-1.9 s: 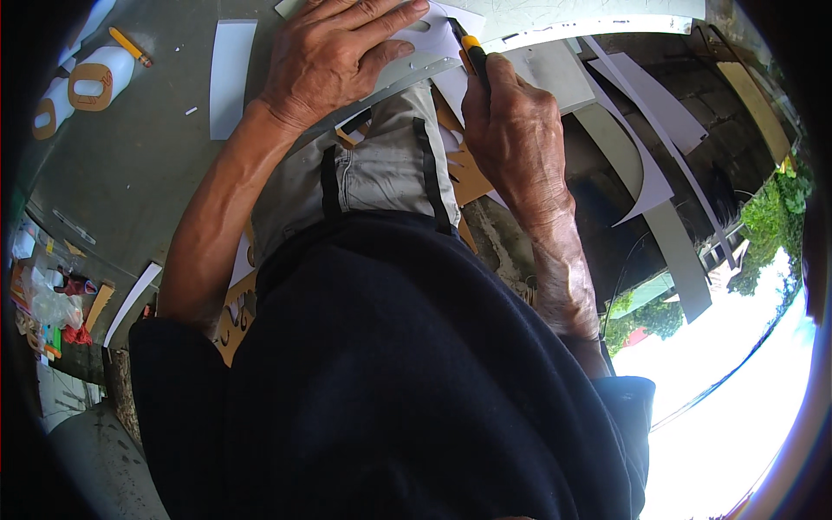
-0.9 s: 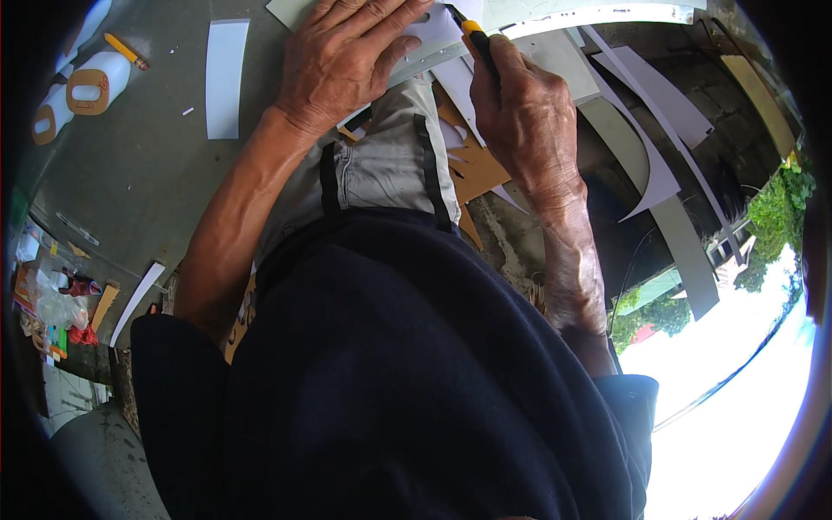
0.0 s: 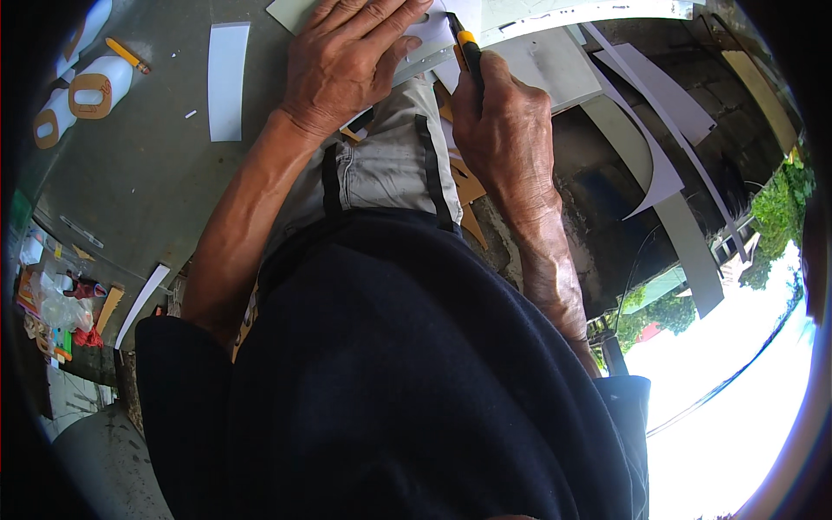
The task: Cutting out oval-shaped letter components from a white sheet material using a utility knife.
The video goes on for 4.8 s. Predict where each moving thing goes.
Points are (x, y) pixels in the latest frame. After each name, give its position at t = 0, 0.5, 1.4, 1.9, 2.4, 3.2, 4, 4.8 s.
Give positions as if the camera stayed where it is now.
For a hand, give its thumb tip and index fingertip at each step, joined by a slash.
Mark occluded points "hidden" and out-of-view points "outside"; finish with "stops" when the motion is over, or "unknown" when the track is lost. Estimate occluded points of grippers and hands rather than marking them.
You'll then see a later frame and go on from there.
yellow and black utility knife: (468, 49) (465, 57) (487, 10) (483, 15) (482, 21) (480, 35) (489, 13) (476, 21)
left hand: (422, 31)/outside (420, 30)/outside (427, 50)/outside unknown
right hand: (462, 75)/(480, 83) (456, 85)/(473, 95) (510, 34)/(511, 25) (498, 49)/(508, 39) (494, 51)/(508, 52) (478, 64)/(494, 65) (504, 40)/(513, 35) (476, 54)/(493, 52)

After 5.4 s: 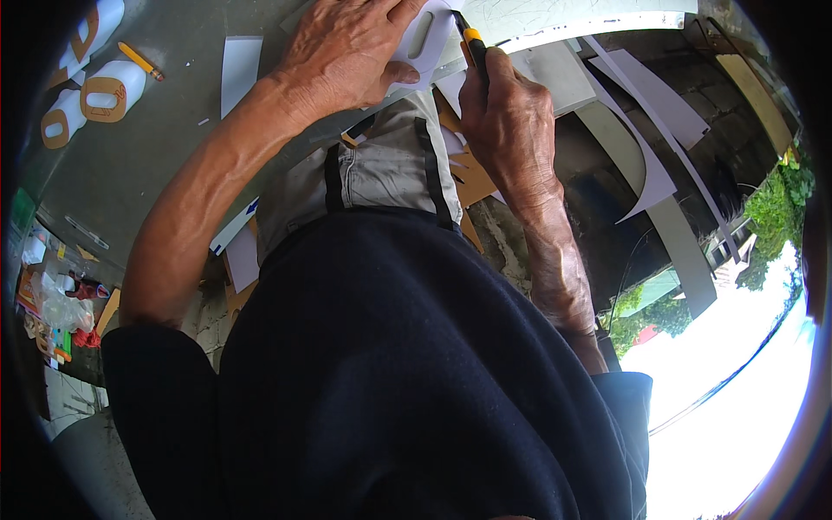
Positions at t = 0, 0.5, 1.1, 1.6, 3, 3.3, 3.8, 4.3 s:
yellow and black utility knife: (474, 45) (472, 50) (470, 57) (473, 64) (508, 88) (517, 68) (490, 82) (474, 21)
white sheet piece with oval slot: (421, 36) (423, 37) (424, 38) (427, 39) (417, 23) (411, 24) outside outside
left hand: (409, 64)/outside (408, 65)/outside (410, 66)/outside (415, 68)/outside (419, 49)/outside (419, 67)/outside (349, 5)/outside (437, 33)/outside
right hand: (470, 74)/(487, 79) (462, 75)/(478, 85) (458, 81)/(475, 93) (460, 89)/(475, 97) (497, 105)/(497, 107) (504, 89)/(502, 84) (482, 106)/(489, 93) (471, 44)/(486, 37)

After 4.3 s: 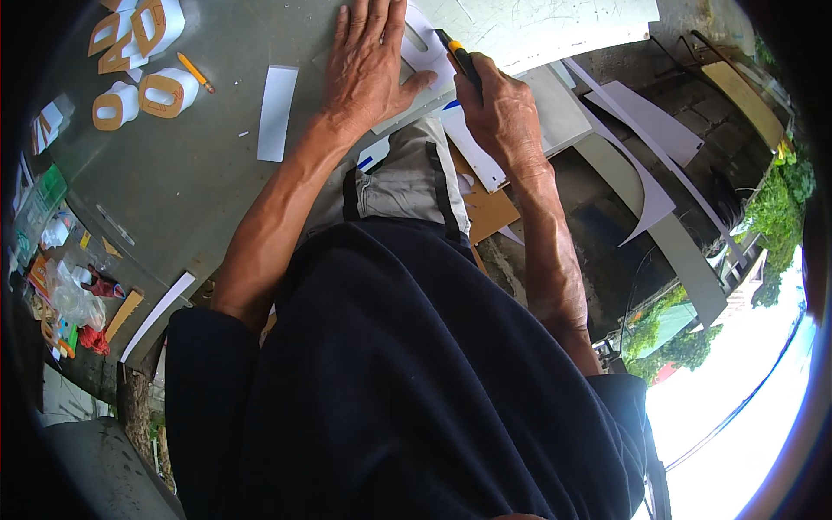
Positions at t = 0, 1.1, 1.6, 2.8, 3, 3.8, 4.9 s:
yellow and black utility knife: (460, 57) (468, 61) (466, 66) (479, 66) (474, 67) (467, 78) (476, 71)
white sheet piece with oval slot: (413, 38) (426, 45) (427, 47) (431, 58) stops
left hand: (432, 70)/outside (421, 72)/(424, 2) (424, 73)/(424, 3) (435, 74)/(435, 30) (443, 70)/(436, 32) (449, 67)/(433, 34) (428, 78)/(437, 43)
right hand: (459, 76)/(472, 70) (468, 83)/(480, 81) (464, 91)/(477, 94) (482, 83)/(490, 79) (477, 89)/(488, 90) (464, 106)/(478, 107) (481, 91)/(489, 85)

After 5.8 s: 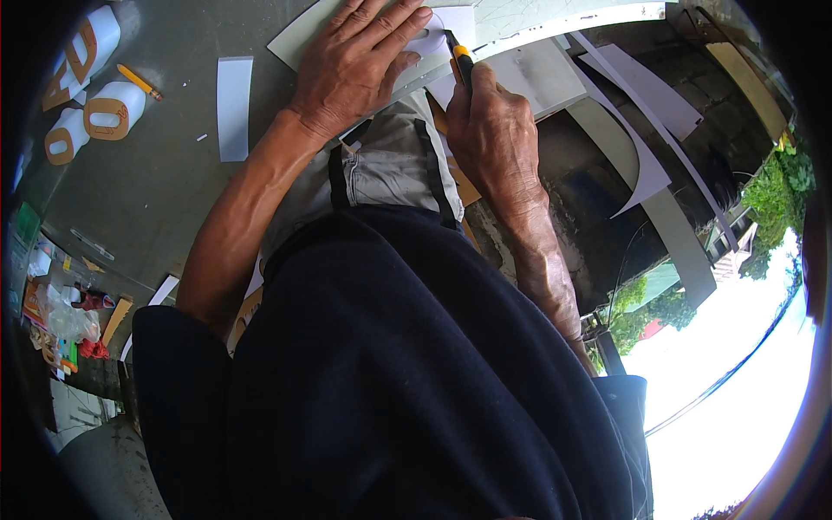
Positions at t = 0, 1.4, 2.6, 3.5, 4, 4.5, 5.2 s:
yellow and black utility knife: (463, 61) (467, 47) (458, 61) (439, 39) (434, 46) (436, 57) (429, 73)
white sheet piece with oval slot: (421, 35) (423, 37) (426, 36) (386, 47) stops
left hand: (415, 52)/(420, 14) (414, 58)/outside (415, 61)/(432, 1) (395, 75)/outside stops
right hand: (458, 91)/(474, 91) (477, 77)/(488, 72) (456, 92)/(468, 94) (458, 69)/(465, 65) (440, 81)/(452, 78) (430, 92)/(446, 90) (424, 100)/(441, 104)

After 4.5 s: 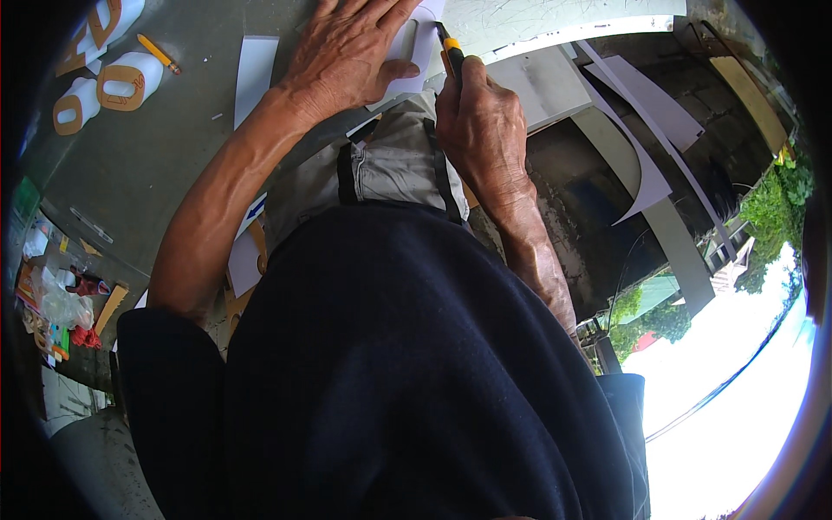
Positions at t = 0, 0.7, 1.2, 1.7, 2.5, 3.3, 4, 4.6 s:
yellow and black utility knife: (452, 53) (445, 69) (483, 79) outside outside (456, 66) (441, 59) (440, 58)
white sheet piece with oval slot: (410, 42) (406, 40) (400, 37) (399, 37) (380, 102) (383, 43) stops
white offcut with curved notch: hidden hidden hidden hidden (462, 16) outside stops
left hand: (408, 65)/outside (409, 63)/outside (371, 44)/outside (404, 59)/outside (389, 102)/(398, 66) (373, 39)/(413, 6) (388, 63)/outside (391, 63)/outside
right hand: (446, 87)/(461, 85) (439, 94)/(456, 99) (467, 101)/(481, 92) (440, 9)/outside (478, 16)/outside (449, 90)/(459, 91) (438, 85)/(457, 84) (438, 84)/(457, 87)

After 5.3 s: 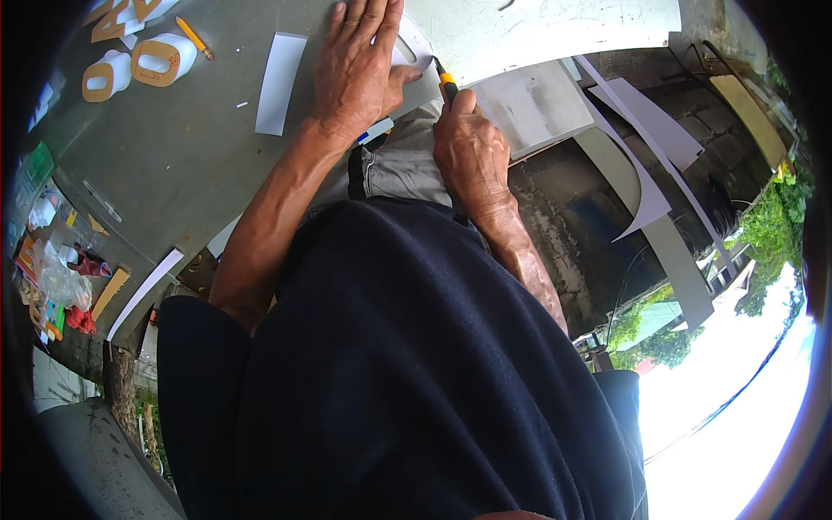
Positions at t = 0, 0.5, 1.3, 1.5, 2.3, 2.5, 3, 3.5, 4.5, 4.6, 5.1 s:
yellow and black utility knife: (447, 86) (465, 79) (489, 55) (510, 59) (479, 44) (495, 45) (497, 55) (466, 56) (457, 49) stops
white sheet piece with oval slot: (407, 48) (392, 56) (406, 59) (405, 59) (415, 70) (407, 84) (412, 58) (396, 32) (405, 33) stops
left hand: (408, 64)/outside (401, 78)/(398, 0) (408, 81)/(417, 14) (406, 79)/(417, 11) (401, 52)/(400, 39) (404, 59)/(403, 45) (411, 42)/(410, 32) (405, 41)/outside (413, 65)/outside unknown
right hand: (448, 115)/(460, 116) (450, 99)/(462, 103) (452, 61)/(463, 56) (478, 56)/(485, 60) (438, 53)/(452, 48) (447, 57)/(455, 47) (480, 54)/(478, 63) (458, 77)/(476, 82) (457, 72)/(474, 69) stops

